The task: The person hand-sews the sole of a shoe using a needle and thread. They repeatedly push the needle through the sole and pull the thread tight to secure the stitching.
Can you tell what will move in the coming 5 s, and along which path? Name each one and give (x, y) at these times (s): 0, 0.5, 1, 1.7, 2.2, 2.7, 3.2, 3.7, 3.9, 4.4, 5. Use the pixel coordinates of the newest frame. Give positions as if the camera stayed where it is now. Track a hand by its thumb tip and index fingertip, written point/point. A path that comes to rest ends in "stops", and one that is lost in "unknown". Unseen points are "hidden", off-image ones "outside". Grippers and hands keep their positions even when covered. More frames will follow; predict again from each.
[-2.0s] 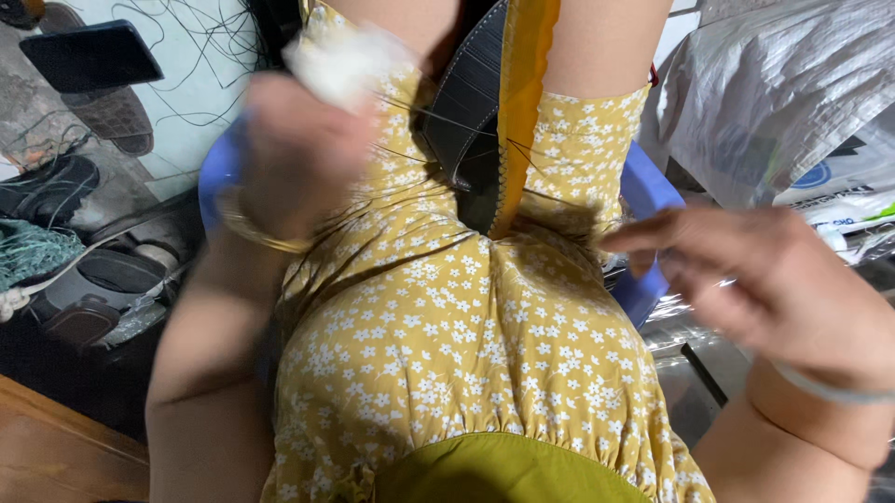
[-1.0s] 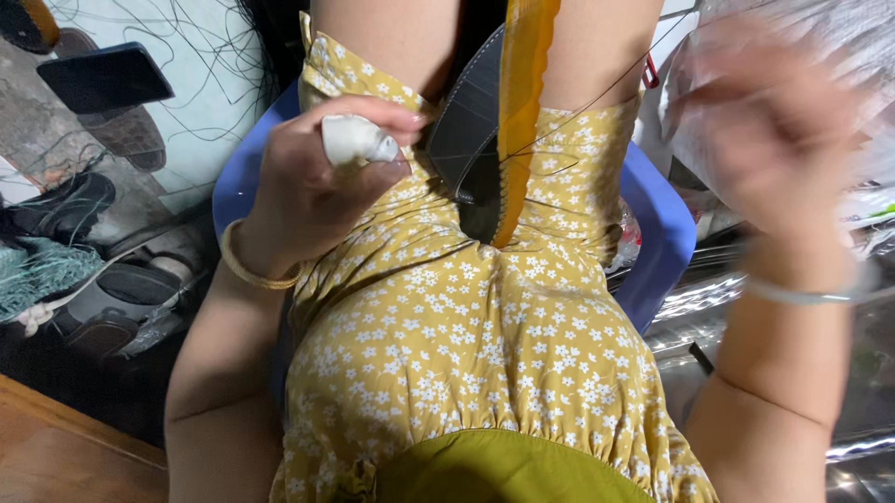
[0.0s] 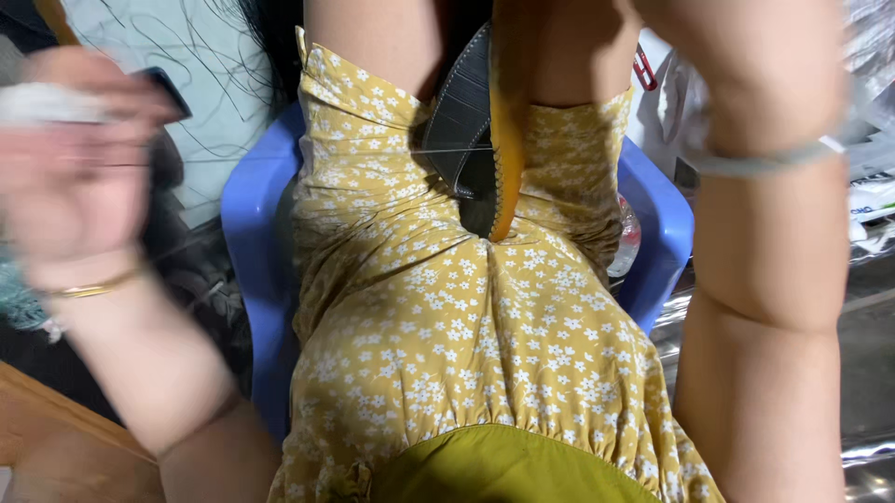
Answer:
black sandal with tan sole: (495, 60) (502, 32) (503, 45) (503, 63) (505, 52) (491, 57) (478, 69) (471, 64) (474, 59) (483, 62) (488, 48)
wooden-handled sewing awl: hidden hidden hidden (507, 134) (552, 135) (507, 120) (509, 118) (506, 115) (508, 117) (529, 118) (754, 182)
black sewing thread: (441, 149) (442, 142) (444, 134) (469, 139) (469, 139) (443, 190) (406, 262) (423, 268) (426, 264) (432, 275) (550, 128)
left hand: (126, 146)/(137, 95) (505, 151)/(461, 139) (361, 163)/(361, 156) (502, 184)/(441, 129) (512, 173)/(465, 82) (451, 154)/(431, 168) (360, 93)/(295, 54) (410, 116)/(391, 158) (440, 193)/(425, 193) (461, 145)/(457, 113) (475, 123)/(483, 74)

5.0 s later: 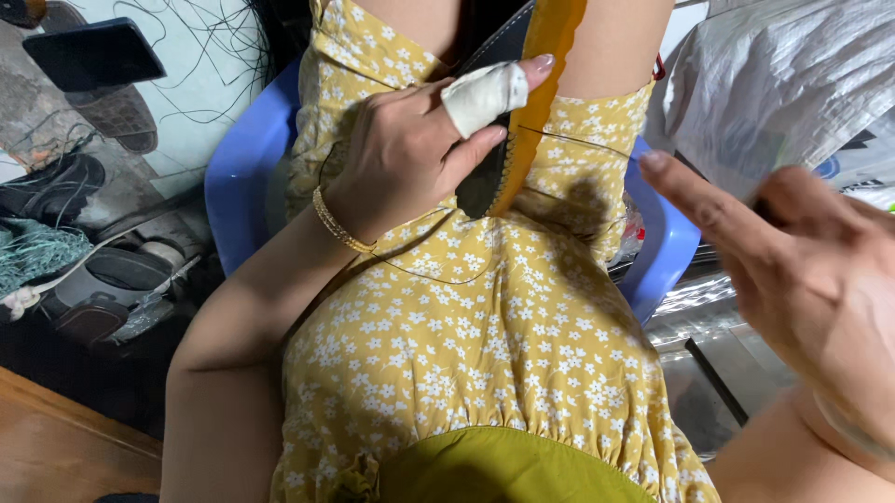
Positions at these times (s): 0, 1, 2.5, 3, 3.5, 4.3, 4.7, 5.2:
black sandal with tan sole: (529, 56) (510, 79) (510, 79) (510, 79) (527, 47) (520, 61) (536, 37) (523, 64)
wooden-handled sewing awl: (766, 212) (598, 221) (697, 182) (613, 136) (547, 100) (588, 128) (576, 112) (577, 105)
black sewing thread: (573, 138) (493, 132) (469, 143) (483, 125) (491, 123) (491, 123) (496, 109) (501, 93)
left hand: (499, 127)/(517, 80) (472, 169)/(452, 178) (269, 4)/(305, 37) (31, 64)/(59, 66) (517, 83)/(462, 35) (508, 93)/(464, 29) (514, 191)/(505, 189) (485, 125)/(486, 75)
right hand: (718, 216)/(654, 164) (562, 163)/(523, 146) (744, 122)/(720, 165) (659, 155)/(640, 79) (610, 152)/(562, 95) (562, 145)/(553, 114) (571, 123)/(571, 64) (569, 103)/(560, 37)

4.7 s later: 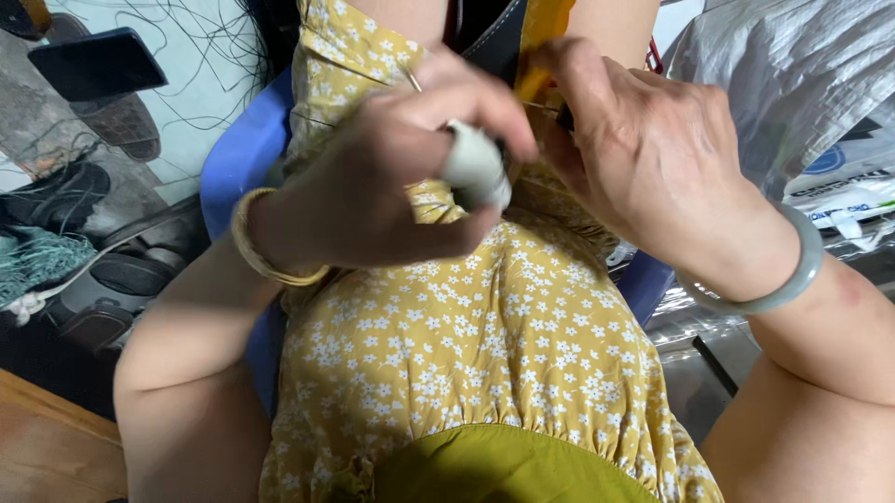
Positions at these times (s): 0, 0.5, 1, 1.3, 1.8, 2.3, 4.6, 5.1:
black sandal with tan sole: (520, 45) (510, 71) (529, 72) (506, 84) (506, 84) (506, 84) hidden (506, 68)
wooden-handled sewing awl: (564, 116) (565, 109) (808, 167) (646, 244) (675, 136) (631, 167) hidden hidden
black sewing thread: (485, 115) (491, 98) (562, 105) (574, 133) (542, 115) (521, 126) (452, 236) (435, 262)
left hand: (501, 194)/(491, 192) (475, 130)/(474, 82) (507, 118)/(524, 45) (442, 99)/(481, 48) (401, 92)/(339, 110) (364, 48)/(291, 88) (403, 251)/(385, 242) (484, 133)/(460, 131)
right hand: (559, 126)/(557, 70) (558, 107)/(545, 44) (755, 179)/(678, 126) (630, 259)/(586, 196) (613, 129)/(613, 144) (581, 175)/(558, 177) unknown

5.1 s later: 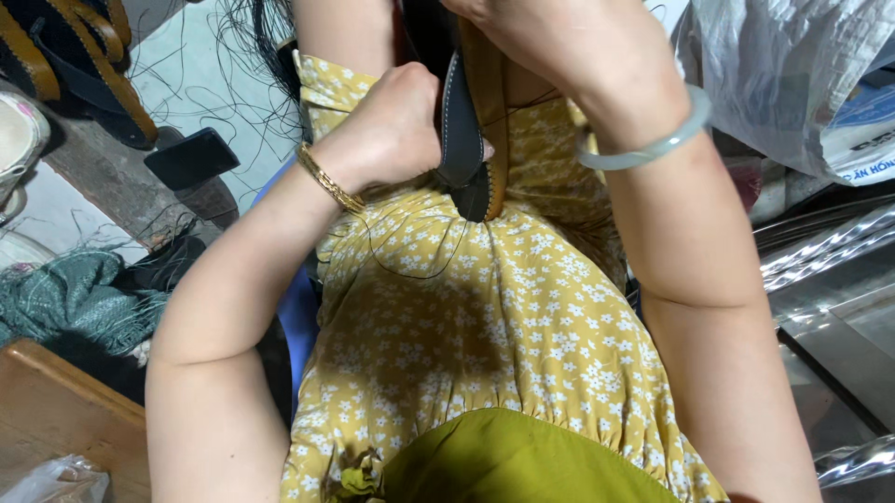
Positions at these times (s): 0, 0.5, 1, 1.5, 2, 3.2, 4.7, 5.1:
black sandal with tan sole: (468, 91) (473, 89) (476, 89) (475, 99) (488, 84) (488, 86) (502, 68) (531, 51)
wooden-handled sewing awl: hidden hidden (504, 138) (504, 142) hidden (592, 183) (557, 175) (570, 194)
black sewing thread: (427, 274) (553, 101) (555, 105) (555, 105) (555, 105) (349, 111) (401, 119) (333, 186)

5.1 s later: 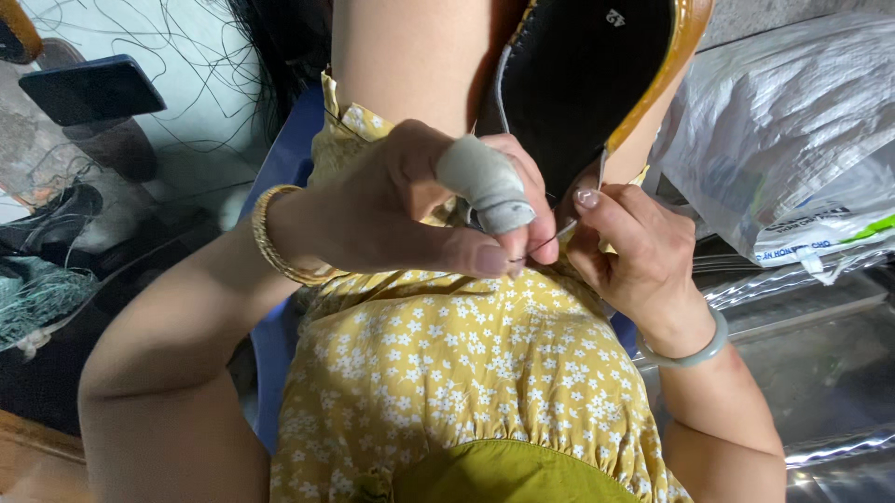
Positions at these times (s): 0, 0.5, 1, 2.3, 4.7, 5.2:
black sandal with tan sole: (587, 84) (604, 82) (584, 103) (546, 113) (593, 140) (593, 140)
wooden-handled sewing awl: (612, 232) (616, 251) (601, 212) (725, 302) (674, 160) (648, 168)
black sewing thread: (538, 246) (555, 191) hidden (626, 187) (577, 147) (687, 104)
left hand: (511, 268)/(517, 258) (530, 205)/(546, 181) (500, 182)/(488, 184) (449, 147)/(464, 132) outside unknown
right hand: (600, 225)/(590, 202) (599, 224)/(606, 207) (584, 210)/(609, 163) (741, 321)/(692, 251) (613, 131)/(650, 162) (605, 137)/(594, 183)

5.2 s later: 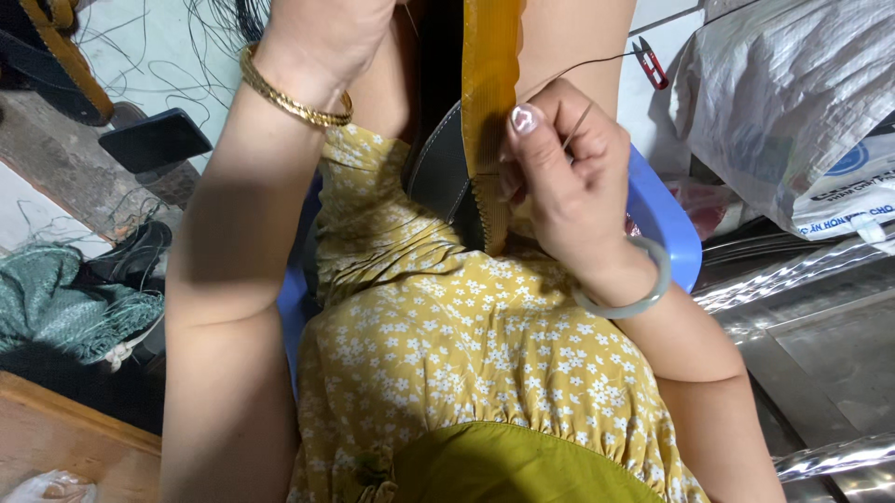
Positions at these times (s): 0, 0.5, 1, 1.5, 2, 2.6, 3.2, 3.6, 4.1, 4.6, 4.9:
black sandal with tan sole: (468, 112) (468, 112) (485, 111) (479, 107) (480, 107) (461, 81) (467, 76) (479, 84) (533, 74) (494, 93) (494, 93)
wooden-handled sewing awl: (571, 137) (747, 106) hidden hidden hidden hidden hidden (545, 184) (569, 181) (593, 179) (607, 177)
black sewing thread: (573, 67) (361, 86) (361, 86) (361, 86) (361, 86) (361, 86) hidden hidden hidden hidden (529, 135)
right hand: (521, 115)/(527, 162) (684, 56)/(697, 30) (530, 124)/(546, 89) (603, 206)/(572, 156) (585, 204)/(544, 163) (562, 190)/(542, 181) (552, 185)/(525, 158) (549, 192)/(521, 143) (640, 216)/(592, 152) (648, 295)/(611, 288) (573, 159)/(570, 151)

